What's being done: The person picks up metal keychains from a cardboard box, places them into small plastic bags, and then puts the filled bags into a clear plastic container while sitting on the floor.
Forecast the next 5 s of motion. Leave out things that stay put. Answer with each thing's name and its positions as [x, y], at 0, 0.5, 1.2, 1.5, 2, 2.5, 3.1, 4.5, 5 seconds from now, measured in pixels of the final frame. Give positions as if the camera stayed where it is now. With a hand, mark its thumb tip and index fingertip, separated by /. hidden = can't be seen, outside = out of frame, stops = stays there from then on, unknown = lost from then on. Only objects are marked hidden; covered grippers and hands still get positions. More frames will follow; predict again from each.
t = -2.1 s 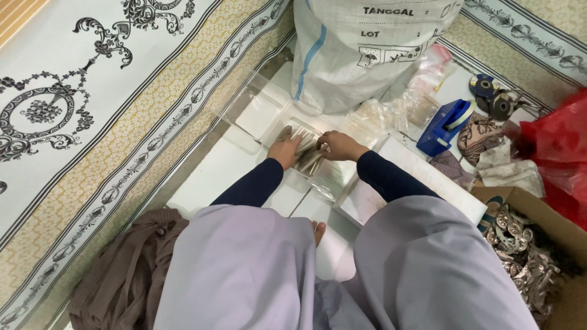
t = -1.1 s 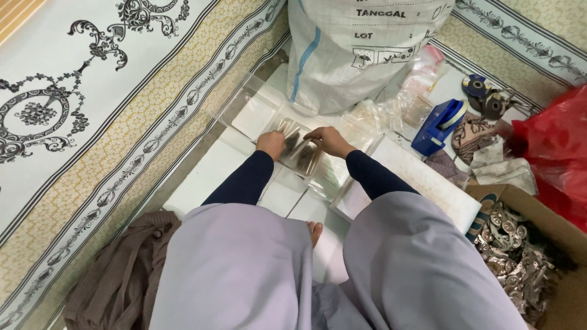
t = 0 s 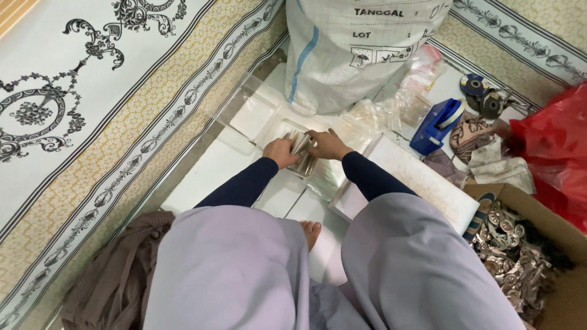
bundle of filled plastic packets: [300, 148] [294, 147] [294, 146] [293, 146] [293, 150] [293, 149] [294, 150] [399, 199] [399, 199]
left hand: [297, 156]/[290, 152] [287, 148]/[277, 133] [284, 149]/[277, 137] [280, 146]/[277, 140] [297, 153]/[282, 138] [287, 149]/[280, 133] [285, 138]/[278, 135] [494, 251]/[499, 233] [504, 270]/[518, 254]
right hand: [309, 151]/[307, 133] [308, 149]/[302, 139] [307, 146]/[299, 141] [304, 144]/[299, 139] [304, 148]/[296, 142] [300, 147]/[296, 145] [306, 146]/[301, 135] [493, 276]/[509, 254] [513, 292]/[535, 279]

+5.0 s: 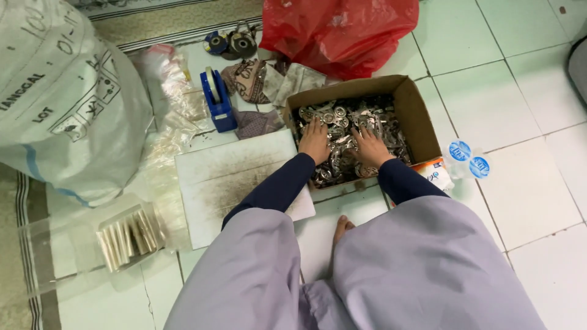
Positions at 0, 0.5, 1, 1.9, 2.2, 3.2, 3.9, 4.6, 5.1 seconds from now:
round metal keychain piece: hidden hidden hidden hidden hidden hidden hidden [274, 138] [258, 170]
left hand: [328, 146]/[325, 126] [323, 160]/[319, 139] [320, 160]/[317, 138] [329, 128]/[317, 123] [324, 118]/[325, 125] [322, 121]/[316, 119] [324, 124]/[319, 122] [271, 134]/[264, 128] [238, 170]/[231, 163]
right hand: [350, 151]/[352, 128] [346, 156]/[344, 137] [346, 154]/[334, 137] [340, 135]/[344, 127] [332, 128]/[335, 126] [337, 117]/[335, 118] [333, 128]/[332, 127] [273, 132]/[277, 125] [259, 163]/[259, 160]

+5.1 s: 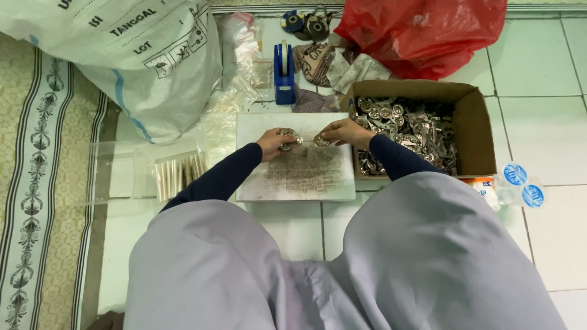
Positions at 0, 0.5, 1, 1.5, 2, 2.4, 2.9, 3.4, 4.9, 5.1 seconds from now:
round metal keychain piece: [320, 140] [333, 171] [333, 171] [333, 171] [333, 171] [333, 171] [333, 171] [333, 171] [333, 171] hidden
round metal keychain piece: [295, 139] [304, 157] [312, 160] [311, 170] stops
round metal keychain piece: hidden hidden hidden [298, 151] [307, 153] [291, 167] stops
round metal keychain piece: hidden hidden hidden [291, 156] [293, 152] [288, 145] [300, 139] [320, 133] hidden hidden
round metal keychain piece: hidden hidden hidden [291, 145] [291, 140] [290, 136] [300, 130] [300, 130] hidden hidden
left hand: [300, 138]/[292, 131] [308, 154]/[302, 144] [317, 152]/[309, 145] [300, 151]/[296, 142] [306, 143]/[299, 140] [292, 135]/[291, 132] [302, 133]/[301, 129] [300, 128]/[298, 129] [364, 140]/[366, 131] [383, 153]/[389, 140]
right hand: [321, 136]/[321, 134] [331, 169]/[330, 162] [317, 159]/[316, 155] [313, 160]/[313, 154] [311, 155]/[312, 154] [295, 166]/[292, 161] [306, 144]/[309, 139] [324, 133]/[324, 129] [389, 132]/[388, 123] [395, 158]/[399, 142]

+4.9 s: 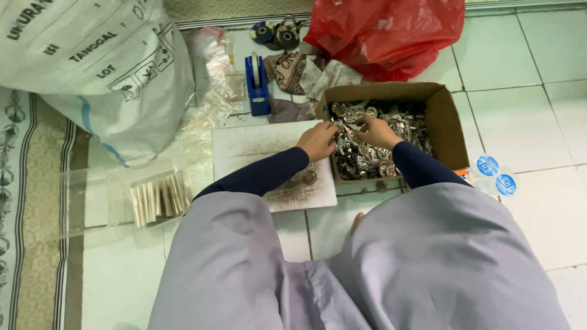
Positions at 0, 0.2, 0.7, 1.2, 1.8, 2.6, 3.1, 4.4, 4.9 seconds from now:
round metal keychain piece: hidden hidden hidden hidden hidden hidden [346, 135] [327, 103] [259, 146]
round metal keychain piece: hidden hidden hidden hidden hidden hidden hidden [334, 110] [279, 145]
left hand: [335, 142]/[337, 133] [356, 153]/[361, 140] [352, 169]/[358, 153] [352, 162]/[356, 151] [356, 155]/[355, 152] [346, 133]/[344, 135] [345, 135]/[343, 133] [328, 104]/[327, 101] [256, 142]/[256, 134]
right hand: [358, 133]/[357, 124] [368, 157]/[371, 141] [367, 160]/[363, 148] [364, 165]/[363, 152] [367, 158]/[363, 153] [374, 144]/[375, 134] [358, 154]/[356, 150] [334, 109]/[334, 108] [280, 145]/[279, 140]

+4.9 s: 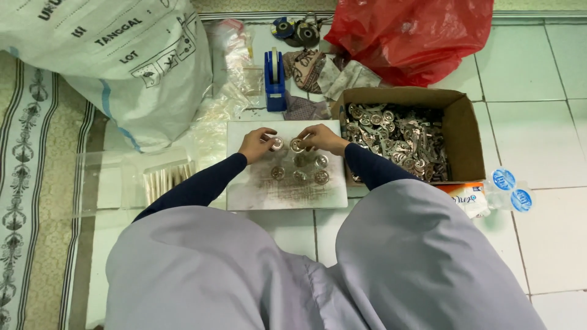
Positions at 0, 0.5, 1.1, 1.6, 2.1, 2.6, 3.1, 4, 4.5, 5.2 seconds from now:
round metal keychain piece: [277, 172] [277, 172] [279, 178] [280, 184] [281, 177] stops
round metal keychain piece: [276, 144] [277, 164] [282, 165] [284, 159] stops
round metal keychain piece: [297, 145] [294, 146] [284, 150] [278, 147] [279, 144] stops
left hand: [274, 140]/[274, 132] [278, 161]/[273, 153] [280, 180]/[277, 162] [281, 180]/[278, 163] [300, 150]/[296, 139] [366, 154]/[371, 141] [369, 169]/[370, 160] [371, 146]/[364, 144] stops
right hand: [299, 145]/[298, 140] [297, 145]/[296, 141] [286, 147]/[284, 144] [284, 145]/[281, 140] [327, 122]/[326, 115] [383, 143]/[384, 137] [377, 172]/[377, 155] [399, 167]/[401, 155] [400, 163]/[395, 161] [395, 144]/[394, 143]

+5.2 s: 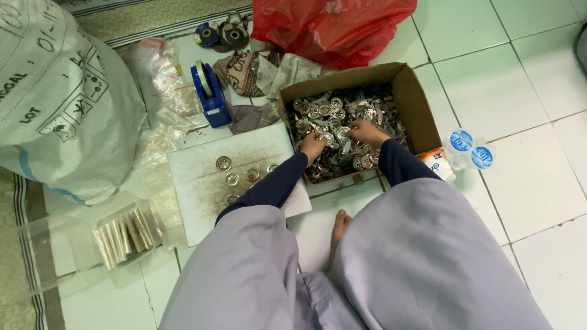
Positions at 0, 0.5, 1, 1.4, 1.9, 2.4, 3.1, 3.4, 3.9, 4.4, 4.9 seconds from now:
round metal keychain piece: hidden hidden hidden hidden [304, 126] [268, 142] [273, 143] [272, 146] [257, 147] stops
bunch of round metal keychain pieces: [326, 138] [328, 136] [320, 131] [317, 128] [290, 119] [241, 142] [251, 145] [255, 143] [219, 137] [221, 143] [225, 143]
left hand: [325, 140]/[320, 137] [326, 132]/[323, 132] [318, 128]/[314, 128] [327, 130]/[319, 128] [297, 121]/[293, 119] [246, 147]/[239, 141] [256, 150]/[249, 139] [263, 143]/[257, 136] [224, 137]/[216, 133] [229, 144]/[220, 139] [231, 144]/[223, 139]
right hand: [346, 133]/[346, 130] [331, 135]/[333, 132] [336, 133]/[337, 130] [322, 128]/[327, 125] [299, 119]/[299, 114] [263, 134]/[267, 131] [276, 140]/[272, 131] [266, 146]/[263, 136] [256, 149]/[252, 138] [258, 153]/[253, 145] [259, 151]/[255, 143]

